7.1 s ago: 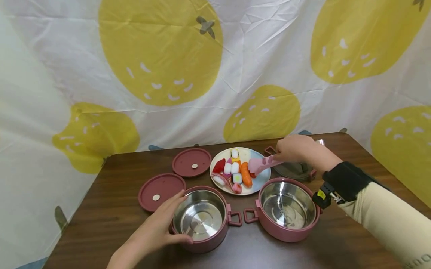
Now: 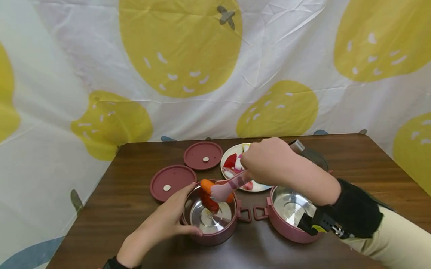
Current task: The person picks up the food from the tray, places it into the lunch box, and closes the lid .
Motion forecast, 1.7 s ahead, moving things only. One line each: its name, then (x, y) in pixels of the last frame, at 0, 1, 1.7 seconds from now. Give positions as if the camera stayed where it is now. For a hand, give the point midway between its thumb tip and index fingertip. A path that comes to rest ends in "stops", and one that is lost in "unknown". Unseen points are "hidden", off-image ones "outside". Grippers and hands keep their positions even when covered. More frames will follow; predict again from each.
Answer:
pink-tipped tongs: (241, 179) (222, 210) (229, 193)
orange toy carrot: (213, 189) (200, 223) (203, 225)
right hand: (246, 171) (222, 199) (232, 188)

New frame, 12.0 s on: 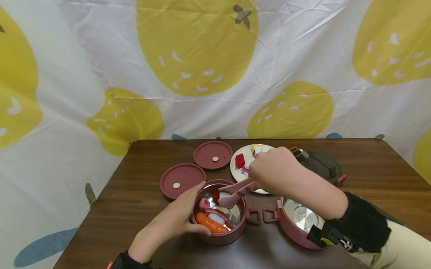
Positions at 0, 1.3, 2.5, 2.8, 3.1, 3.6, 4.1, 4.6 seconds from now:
pink-tipped tongs: (246, 187) (250, 194) (311, 185) (316, 186) (320, 183) (314, 170) (301, 168) (288, 168)
toy maki roll: (226, 197) (231, 212) stops
left hand: (207, 200) (207, 201) (208, 201) (223, 201) (263, 203) (287, 203) stops
right hand: (251, 182) (254, 189) (301, 182) (305, 183) (307, 179) (303, 168) (291, 166) (285, 166)

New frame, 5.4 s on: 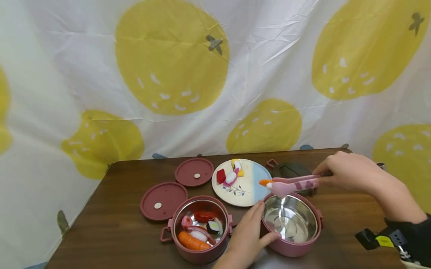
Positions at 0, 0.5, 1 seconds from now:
pink-tipped tongs: (311, 182) (315, 222) hidden
orange salmon nigiri toy: (267, 184) (281, 232) (283, 236)
right hand: (301, 182) (308, 215) unknown

